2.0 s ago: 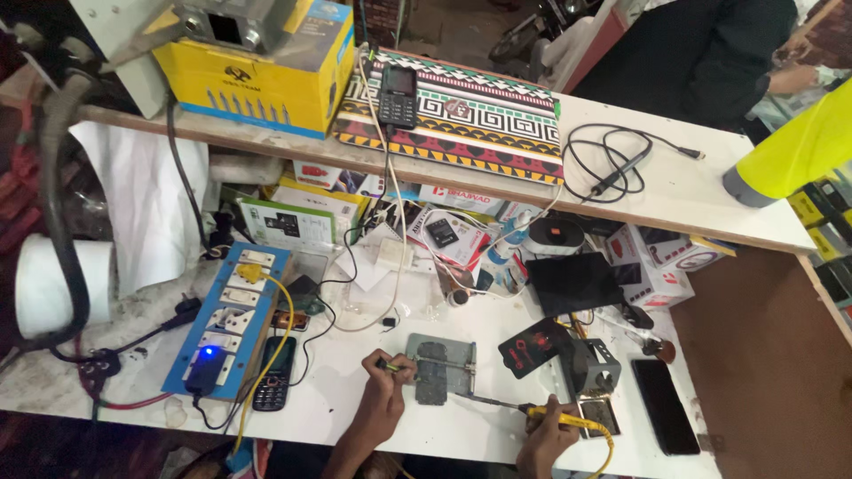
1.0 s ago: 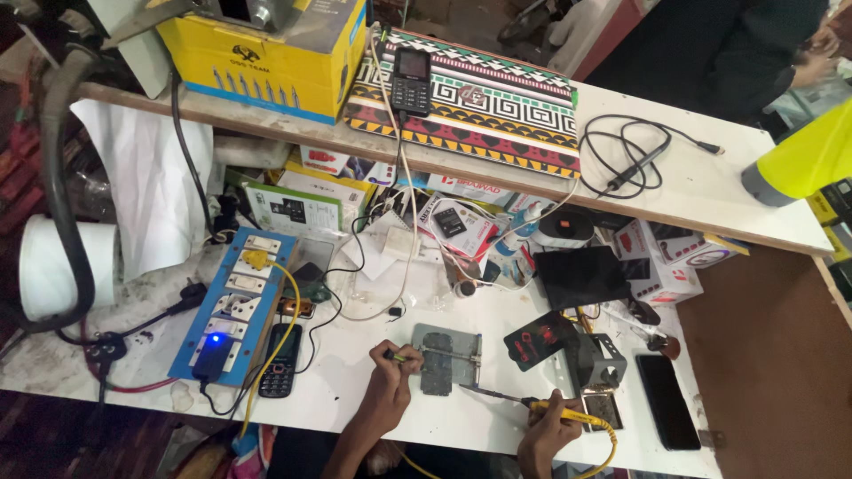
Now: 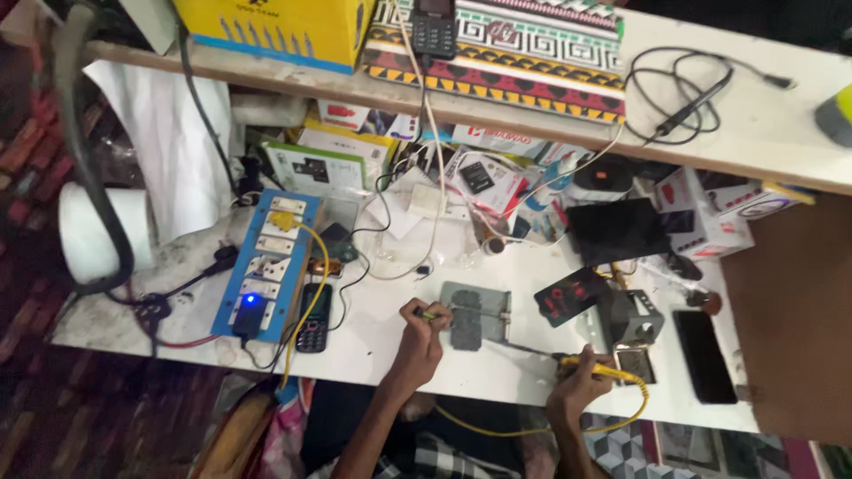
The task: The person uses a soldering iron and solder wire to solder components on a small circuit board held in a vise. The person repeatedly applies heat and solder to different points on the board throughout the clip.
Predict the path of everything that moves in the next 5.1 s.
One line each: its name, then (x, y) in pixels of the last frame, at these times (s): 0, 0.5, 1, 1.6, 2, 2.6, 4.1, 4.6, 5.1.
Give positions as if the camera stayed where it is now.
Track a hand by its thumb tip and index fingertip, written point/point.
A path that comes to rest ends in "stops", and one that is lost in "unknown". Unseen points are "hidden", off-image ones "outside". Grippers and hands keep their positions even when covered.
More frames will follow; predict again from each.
left hand: (439, 320)/(443, 322) (436, 315)/(427, 311) (436, 318)/(426, 313) (434, 314)/(423, 308) (425, 324)/(428, 314) (427, 326)/(432, 319) (442, 320)/(430, 318) (438, 317)/(428, 314) (438, 319)/(430, 308)

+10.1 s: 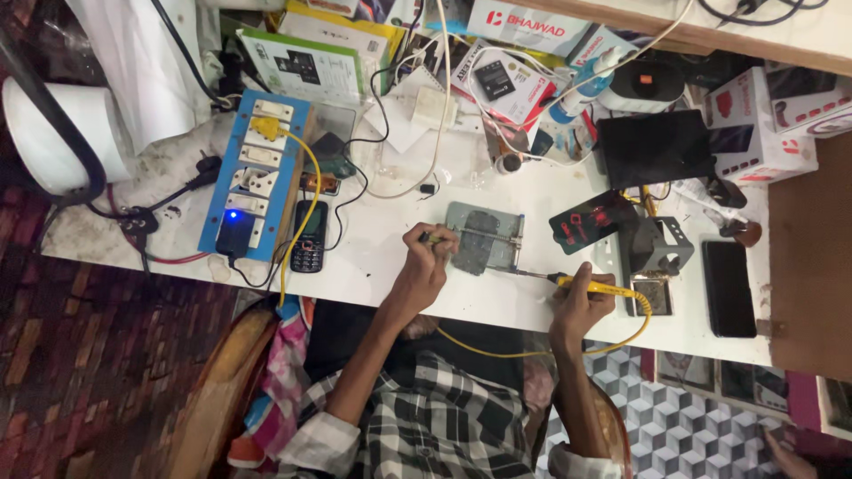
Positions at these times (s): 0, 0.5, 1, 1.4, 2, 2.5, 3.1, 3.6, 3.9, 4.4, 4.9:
right hand: (588, 264)/(582, 280) (595, 264)/(587, 278) (600, 263)/(594, 277) (600, 261)/(595, 280) (594, 266)/(588, 284) (598, 267)/(593, 288) (595, 266)/(590, 283) (608, 268)/(600, 281) (608, 271)/(599, 281) (603, 273)/(598, 284) (592, 273)/(587, 285)

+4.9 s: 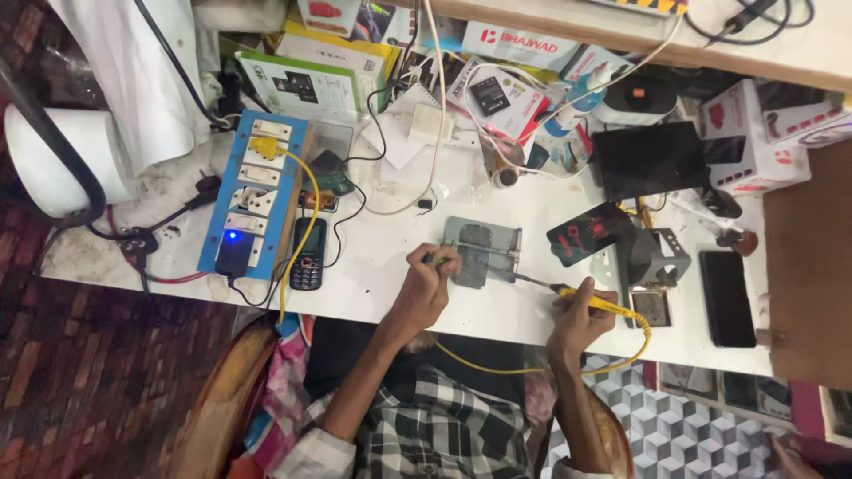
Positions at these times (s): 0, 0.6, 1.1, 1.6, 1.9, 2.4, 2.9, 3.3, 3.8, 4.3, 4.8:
yellow soldering iron: (578, 297) (574, 290) (575, 287) (568, 287) (566, 287) (564, 286) (574, 287) (576, 290) (584, 297) stops
green and black screwdriver: (438, 261) (438, 256) (437, 251) (431, 250) (427, 250) (427, 249) (428, 243) (429, 235) (437, 243) stops
left hand: (448, 264)/(436, 257) (450, 260)/(438, 253) (450, 255)/(436, 248) (445, 253)/(431, 245) (444, 252)/(429, 245) (442, 252)/(429, 246) (446, 243)/(433, 228) (443, 233)/(432, 216) (451, 244)/(440, 233) (450, 249)/(437, 244) (450, 249)/(437, 243)
right hand: (591, 283)/(586, 296) (584, 273)/(581, 286) (586, 271)/(581, 284) (581, 273)/(574, 286) (576, 270)/(569, 284) (575, 271)/(566, 285) (582, 272)/(574, 287) (585, 272)/(581, 285) (596, 279)/(592, 292) stops

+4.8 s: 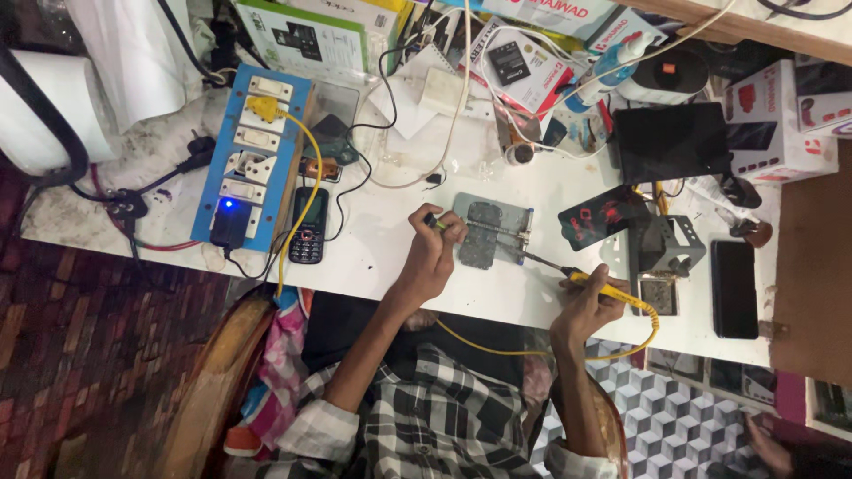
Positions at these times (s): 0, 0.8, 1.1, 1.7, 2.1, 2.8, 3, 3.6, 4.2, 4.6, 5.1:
yellow soldering iron: (590, 282) (588, 283) (588, 281) (593, 283) (592, 288) (585, 282) (587, 285) (626, 305) (672, 331) (675, 334) (639, 327)
green and black screwdriver: (441, 225) (437, 224) (438, 224) (439, 225) (438, 224) (436, 224) (438, 223) (437, 217) (441, 217) (441, 219) (422, 222)
right hand: (605, 268)/(598, 278) (601, 268)/(597, 280) (602, 266)/(597, 277) (606, 268)/(603, 278) (607, 271)/(601, 283) (599, 267)/(594, 280) (599, 270)/(595, 282) (669, 313)/(632, 310) (714, 324)/(675, 316) (705, 324)/(675, 329) (666, 343)/(637, 329)

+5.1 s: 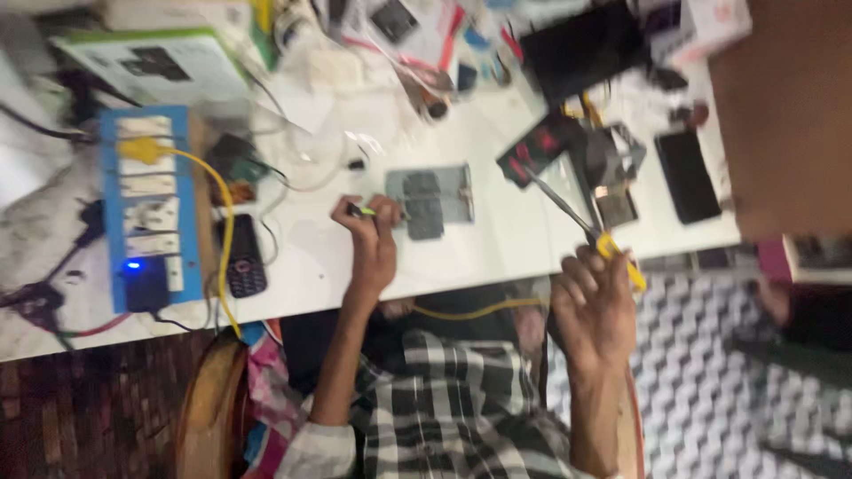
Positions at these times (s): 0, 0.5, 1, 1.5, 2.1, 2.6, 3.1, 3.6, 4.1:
yellow soldering iron: (606, 245) (598, 246) (610, 215) (586, 221) (555, 220) stops
right hand: (635, 252)/(604, 248) (629, 256)/(592, 247) (643, 225)/(613, 227) (595, 207)/(578, 216) (557, 208)/(548, 215) (554, 205)/(544, 208) (550, 202)/(541, 204) (552, 204)/(542, 208) (551, 204)/(542, 211)

